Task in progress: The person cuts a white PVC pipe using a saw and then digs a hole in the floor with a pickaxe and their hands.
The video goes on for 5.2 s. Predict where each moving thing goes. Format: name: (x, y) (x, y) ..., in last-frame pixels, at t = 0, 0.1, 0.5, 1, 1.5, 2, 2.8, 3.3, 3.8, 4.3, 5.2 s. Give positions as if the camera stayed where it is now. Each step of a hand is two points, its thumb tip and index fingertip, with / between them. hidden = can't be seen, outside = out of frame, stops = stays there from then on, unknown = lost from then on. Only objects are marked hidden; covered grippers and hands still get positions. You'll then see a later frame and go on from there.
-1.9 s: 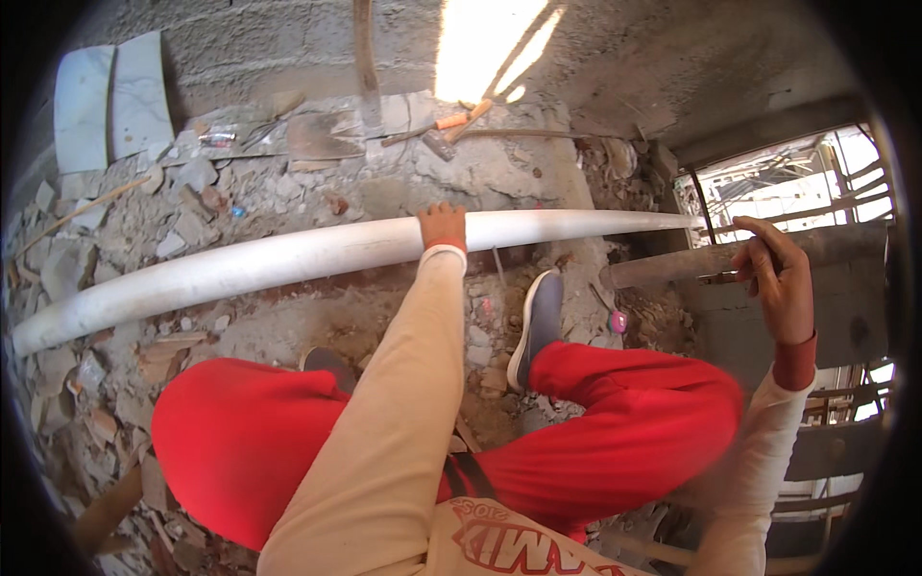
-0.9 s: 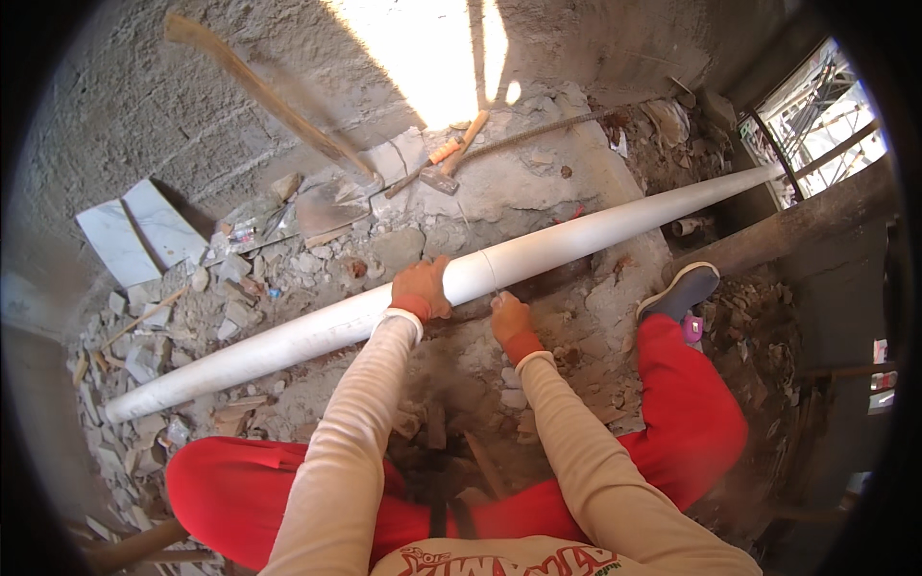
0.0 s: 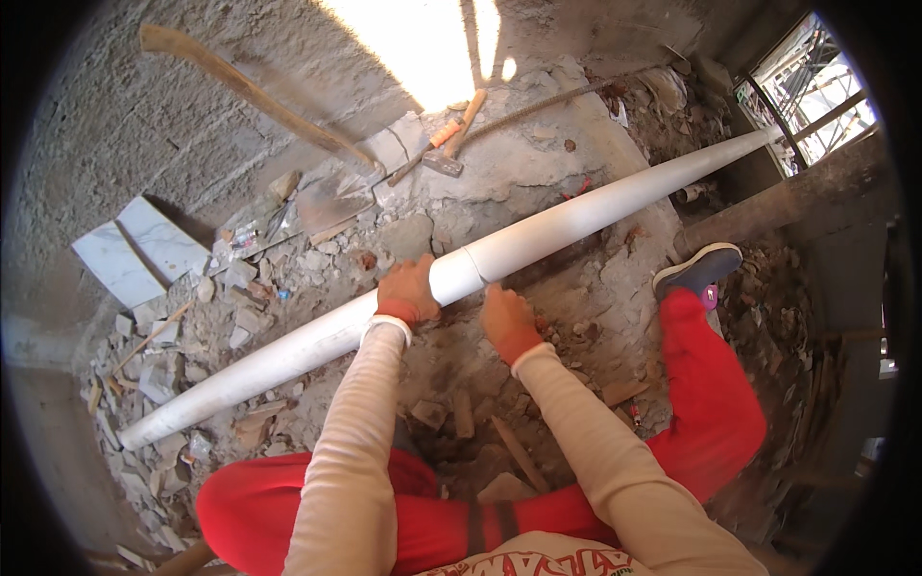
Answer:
right hand: (492, 304)/(495, 303) (488, 301)/(492, 300) (499, 315)/(503, 315) (496, 317)/(498, 314) (491, 309)/(496, 310) (498, 326)/(501, 325) (485, 299)/(493, 306) (498, 322)/(505, 326) (492, 303)/(497, 305) (491, 303)/(496, 305) (496, 315)/(501, 318)

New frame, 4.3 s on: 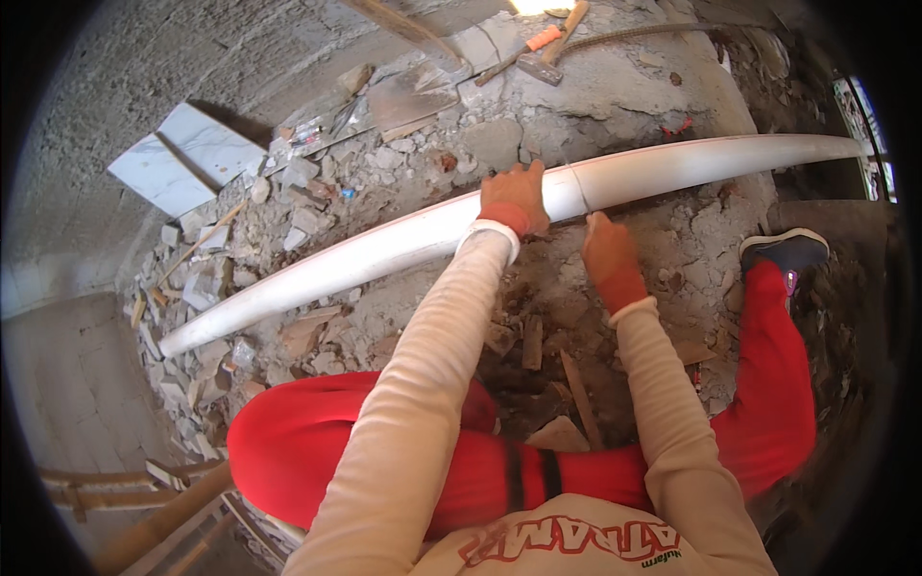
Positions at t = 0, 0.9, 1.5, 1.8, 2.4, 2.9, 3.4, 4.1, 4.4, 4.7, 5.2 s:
long white PVC pipe: (556, 194) (554, 190) (482, 217) (484, 212) (547, 187) (550, 184) (481, 213) (485, 206) stops
right hand: (590, 227)/(594, 231) (593, 242)/(597, 246) (595, 232)/(600, 239) (597, 227)/(601, 234) (594, 237)/(594, 233) (584, 211)/(588, 218) (594, 219)/(597, 226) (603, 229)/(605, 236) (594, 209)/(598, 216) (590, 203)/(596, 212) (593, 229)/(600, 237)

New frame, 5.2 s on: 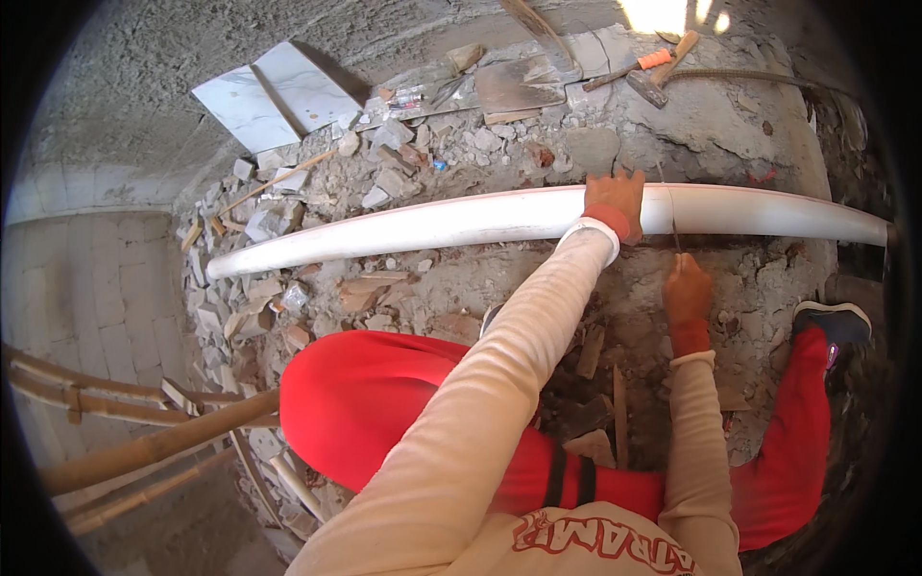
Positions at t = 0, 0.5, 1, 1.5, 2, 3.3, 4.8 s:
long white PVC pipe: (582, 210) (584, 205) (580, 207) (580, 206) (646, 202) (630, 189) (619, 191)
left hand: (627, 232)/(631, 183) (629, 228)/(636, 181) (625, 224)/(631, 178) (628, 224)/(632, 180) (625, 226)/(633, 176) (615, 213)/(625, 188) (570, 220)/(578, 208)
right hand: (675, 253)/(678, 262) (674, 229)/(678, 238) (678, 254)/(679, 263) (676, 246)/(678, 259) (675, 261)/(677, 267) (662, 251)/(661, 256) (669, 219)/(667, 223)

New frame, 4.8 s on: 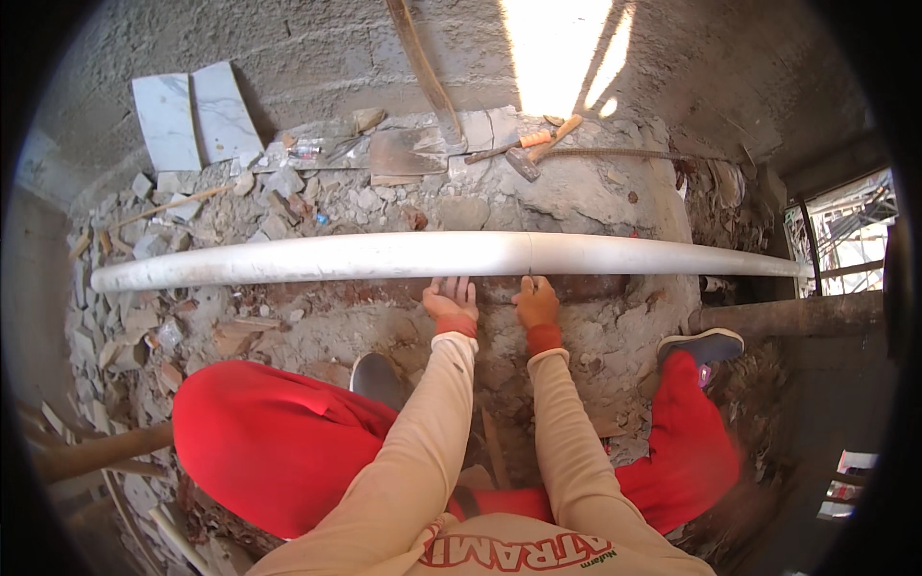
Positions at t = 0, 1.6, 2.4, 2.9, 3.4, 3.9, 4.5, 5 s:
left hand: (436, 278)/(443, 269) (466, 247)/(465, 245) (464, 243)/(460, 244) (465, 242)/(466, 243) (464, 239)/(466, 241) (461, 237)/(464, 238) stops
right hand: (528, 276)/(526, 280) (532, 289)/(535, 292) (529, 305)/(533, 308) (533, 294)/(535, 301) (531, 286)/(534, 290) (525, 272)/(526, 281) (526, 296)/(524, 301) (522, 281)/(520, 281)

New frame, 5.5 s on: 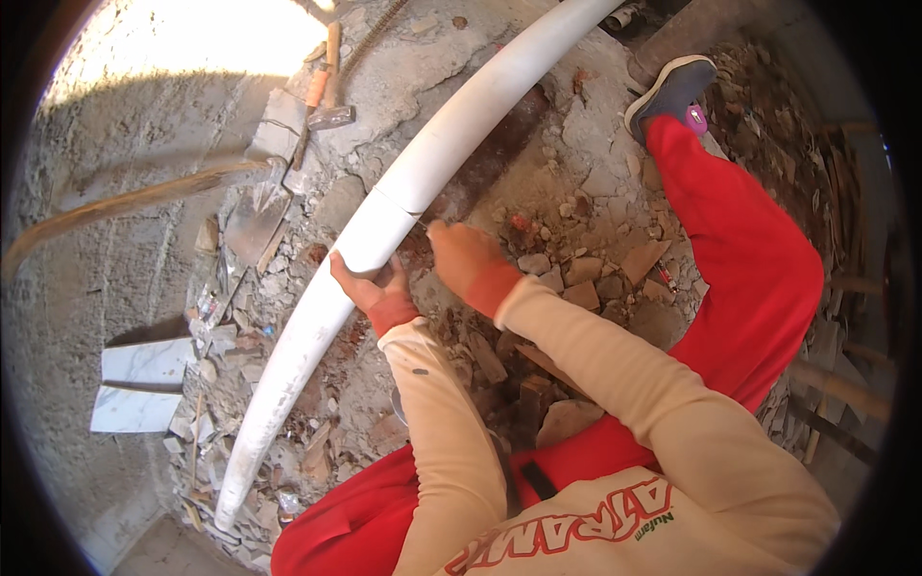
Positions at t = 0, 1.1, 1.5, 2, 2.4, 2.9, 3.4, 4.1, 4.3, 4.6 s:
long white PVC pipe: (377, 230) (380, 226) (377, 229) (380, 226) (382, 223) (389, 213) stops
thin hacksaw blade: (419, 219) (418, 209) (426, 210) (444, 212) (448, 211) (434, 189) stops
left hand: (332, 252)/(349, 241) (333, 246)/(350, 238) (336, 247)/(351, 240) (338, 247)/(358, 248) (338, 245)/(357, 247) (343, 237)/(362, 241) (342, 234)/(359, 241) (346, 233)/(361, 242) (348, 238)/(356, 241) (359, 234)/(366, 224)
right hand: (442, 239)/(444, 239) (436, 224)/(441, 225) (442, 221)/(451, 222) (463, 230)/(471, 231) (465, 233)/(476, 234) (439, 205)/(451, 210) (446, 207)/(457, 211) (432, 203)/(441, 199) (431, 204)/(441, 205) (436, 207)/(447, 204)

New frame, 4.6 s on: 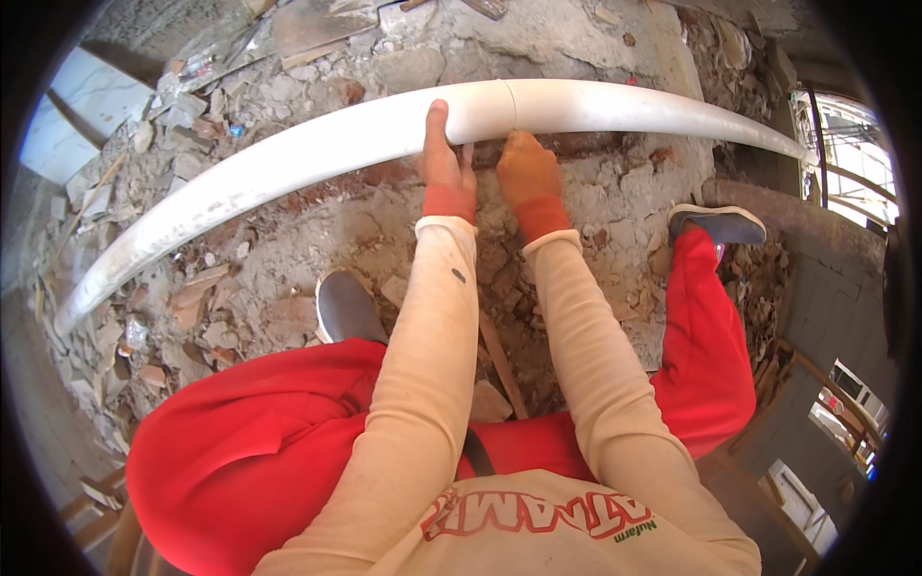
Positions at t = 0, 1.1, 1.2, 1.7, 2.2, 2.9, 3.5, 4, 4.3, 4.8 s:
thin hacksaw blade: (516, 127) (510, 133) (511, 132) (519, 129) (515, 133) (518, 125) (518, 149) (514, 130) stops
right hand: (510, 140)/(514, 146) (514, 137)/(513, 150) (514, 138)/(513, 151) (520, 147)/(526, 161) (522, 148)/(523, 158) (517, 137)/(520, 154) (520, 169)/(522, 179) (512, 147)/(515, 158) (513, 162)/(511, 169) (508, 148)/(515, 158)

